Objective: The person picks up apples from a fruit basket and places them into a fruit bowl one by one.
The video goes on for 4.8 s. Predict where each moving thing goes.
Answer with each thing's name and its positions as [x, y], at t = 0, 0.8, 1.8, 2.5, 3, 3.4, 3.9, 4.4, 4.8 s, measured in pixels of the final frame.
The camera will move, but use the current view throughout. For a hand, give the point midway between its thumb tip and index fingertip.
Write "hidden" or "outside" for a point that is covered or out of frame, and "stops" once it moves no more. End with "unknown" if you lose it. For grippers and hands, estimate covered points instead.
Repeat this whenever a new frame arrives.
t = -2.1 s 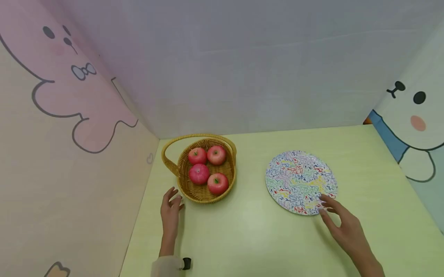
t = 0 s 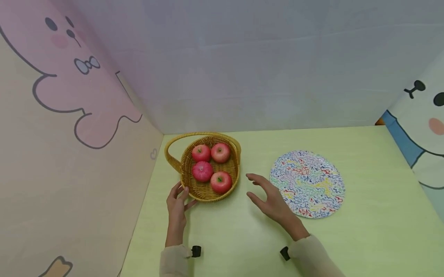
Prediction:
pinkish-red pomegranate: [203, 172] [203, 172] [203, 172] [202, 170] [201, 170] [201, 170] [200, 166] [205, 164] [210, 166]
right hand: [246, 186] [221, 179] [205, 170] [201, 170] [201, 170] [200, 170] [199, 166] [205, 163] [211, 166]

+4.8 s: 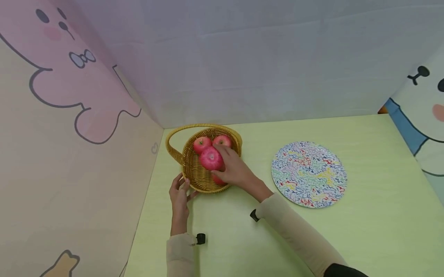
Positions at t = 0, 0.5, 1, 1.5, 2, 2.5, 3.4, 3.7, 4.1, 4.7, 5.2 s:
pinkish-red pomegranate: [212, 158] [224, 161] [246, 161] [273, 159] [298, 155] [313, 155] [318, 158] stops
right hand: [212, 159] [224, 163] [245, 163] [273, 162] [299, 158] [314, 157] [318, 160] [319, 160] [320, 160] [323, 157] [321, 153]

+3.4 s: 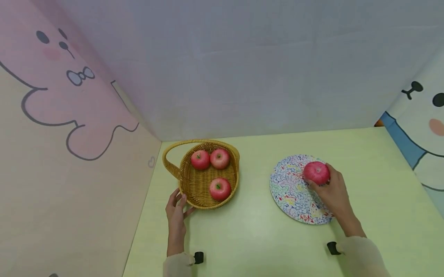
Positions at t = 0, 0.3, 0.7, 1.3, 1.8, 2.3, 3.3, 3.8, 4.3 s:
right hand: [317, 174] [318, 174] [319, 174] [322, 171] [319, 168] [305, 169] [265, 176] [246, 183] [231, 186]

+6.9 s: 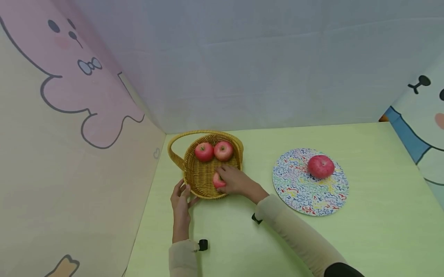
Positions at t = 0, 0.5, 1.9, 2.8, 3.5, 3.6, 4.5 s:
red apple: [222, 182] [221, 178] [245, 171] [283, 170] [288, 170] stops
right hand: [215, 180] [214, 177] [237, 170] [278, 167] [284, 168] stops

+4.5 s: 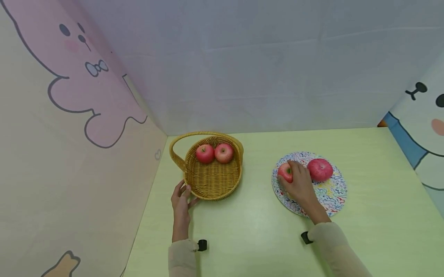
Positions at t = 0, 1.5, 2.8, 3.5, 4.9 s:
right hand: [283, 171] [282, 167] [261, 175] [241, 181] [214, 164]

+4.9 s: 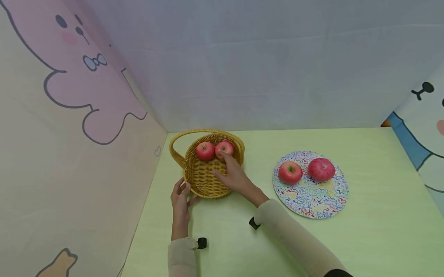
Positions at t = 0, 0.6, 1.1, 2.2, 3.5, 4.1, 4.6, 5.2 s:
red apple: [205, 151] [205, 151] [205, 151] [204, 153] [202, 157] [203, 161] [203, 159] [209, 160]
right hand: [214, 162] [208, 157] [205, 152] [201, 152] [200, 157] [200, 161] [200, 159] [206, 159]

